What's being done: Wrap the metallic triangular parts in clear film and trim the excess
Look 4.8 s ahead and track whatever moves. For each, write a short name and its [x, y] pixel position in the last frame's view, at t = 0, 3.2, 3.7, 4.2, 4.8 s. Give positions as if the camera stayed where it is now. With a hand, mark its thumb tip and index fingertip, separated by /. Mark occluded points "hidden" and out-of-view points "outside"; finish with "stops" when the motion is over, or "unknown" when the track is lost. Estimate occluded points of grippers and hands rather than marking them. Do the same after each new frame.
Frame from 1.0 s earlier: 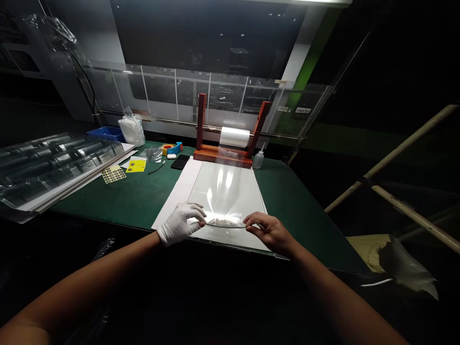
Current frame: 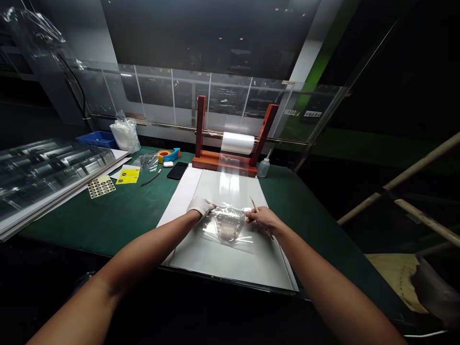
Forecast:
metallic triangular part: [229, 226] hidden hidden hidden [238, 263]
metallic triangular part: hidden hidden hidden outside [284, 320]
wooden-handled trimming knife: [258, 213] hidden hidden hidden outside
clear film strip from roll: [232, 184] [237, 195] stops

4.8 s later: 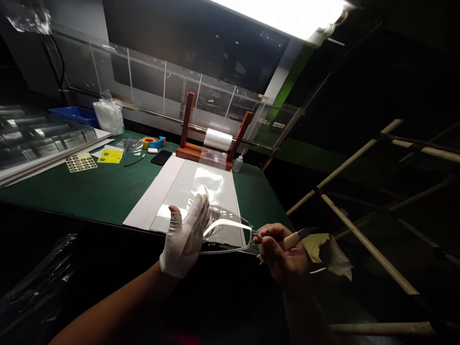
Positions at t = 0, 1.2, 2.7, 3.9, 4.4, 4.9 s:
metallic triangular part: [226, 235] [212, 246] [215, 232] [220, 241] [223, 245] [225, 252]
wooden-handled trimming knife: [287, 242] [257, 250] [258, 246] [265, 242] [270, 245] [267, 242]
left hand: [171, 205]/[205, 194] [165, 211]/[195, 192] [170, 195]/[197, 193] [219, 279]/[229, 208] [218, 270]/[230, 215] [230, 291]/[233, 225]
right hand: [264, 236]/[262, 234] [240, 246]/[240, 242] [240, 239]/[241, 238] [239, 241]/[239, 243] [241, 247]/[243, 247] [246, 256]/[245, 248]

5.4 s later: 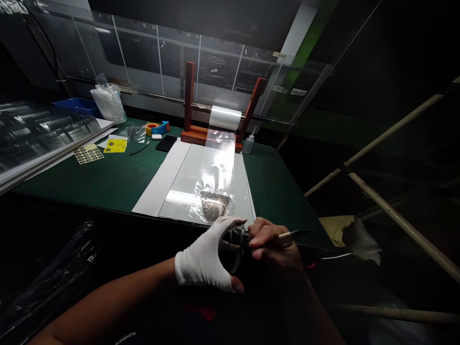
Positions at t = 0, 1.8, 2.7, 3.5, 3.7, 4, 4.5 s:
metallic triangular part: [233, 247] [226, 239] [227, 250] stops
wooden-handled trimming knife: [283, 237] hidden [249, 250] [247, 254] [249, 251] [248, 244] [249, 251]
left hand: [245, 299]/[245, 221] [241, 260]/[230, 214] [244, 281]/[233, 229] [245, 276]/[232, 231] [246, 276]/[233, 229] [247, 278]/[237, 231] [246, 274]/[235, 231]
right hand: [253, 255]/[254, 246] [329, 229]/[316, 231] [236, 311]/[242, 232] [225, 293]/[250, 265] [229, 295]/[249, 257] [229, 293]/[246, 248] [228, 292]/[252, 266]

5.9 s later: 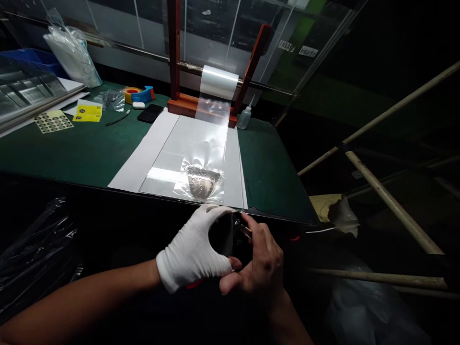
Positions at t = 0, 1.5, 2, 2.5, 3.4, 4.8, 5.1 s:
metallic triangular part: [223, 235] [224, 234] [224, 232] [235, 205] [259, 165] [241, 182] [246, 265]
wooden-handled trimming knife: [247, 233] [254, 265] [284, 264] hidden hidden hidden hidden
red air blow gun: [294, 239] [294, 239] [294, 239] [294, 239] [244, 261] [284, 251] [288, 240]
left hand: [236, 260]/[238, 214] [230, 252]/[236, 214] [231, 248]/[233, 207] [237, 215]/[245, 182] [273, 184]/[279, 153] [243, 208]/[251, 154] [266, 317]/[251, 241]
right hand: [220, 290]/[243, 215] [227, 288]/[244, 228] [281, 242]/[277, 247] [284, 228]/[282, 230] [235, 255]/[233, 257] [273, 236]/[268, 245] [284, 230]/[281, 232]

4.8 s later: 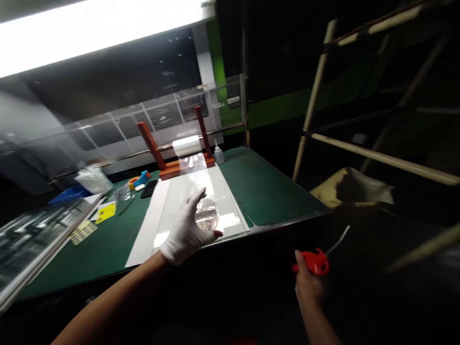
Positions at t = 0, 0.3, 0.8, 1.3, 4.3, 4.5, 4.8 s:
metallic triangular part: [207, 213] [235, 288] [243, 309] [236, 292] [199, 199] stops
wooden-handled trimming knife: hidden hidden hidden [272, 285] hidden hidden [196, 200]
red air blow gun: [314, 262] [318, 246] [328, 245] [318, 238] stops
left hand: [220, 233]/[204, 190] [258, 331]/[247, 262] outside/[256, 282] [257, 332]/[239, 256] [189, 262]/[185, 243] [177, 241]/[177, 231] [181, 218]/[179, 206]
right hand: [294, 249]/[298, 263] [305, 236]/[306, 240] [313, 236]/[317, 237] [247, 293]/[247, 257] [189, 189]/[200, 188] unknown

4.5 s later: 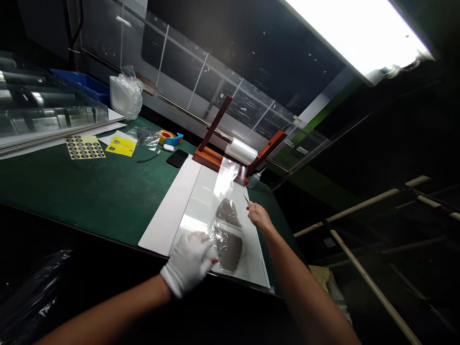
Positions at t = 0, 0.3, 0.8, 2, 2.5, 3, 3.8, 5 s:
metallic triangular part: [229, 249] [229, 249] [229, 249] [229, 248] [228, 249] [236, 260] [233, 257] [230, 302]
wooden-handled trimming knife: hidden [242, 221] [225, 222] [247, 261] [231, 284] [242, 311] [234, 298] outside
clear film strip from roll: [227, 185] [227, 185] [227, 185] [227, 185] [227, 185] [234, 191] [237, 191] [254, 198]
left hand: [215, 257]/[214, 242] [215, 225]/[215, 208] [214, 230]/[214, 211] [216, 220]/[216, 211] [216, 221]/[215, 212] [212, 262]/[199, 261] [221, 226]/[216, 223] [227, 309]/[215, 299]

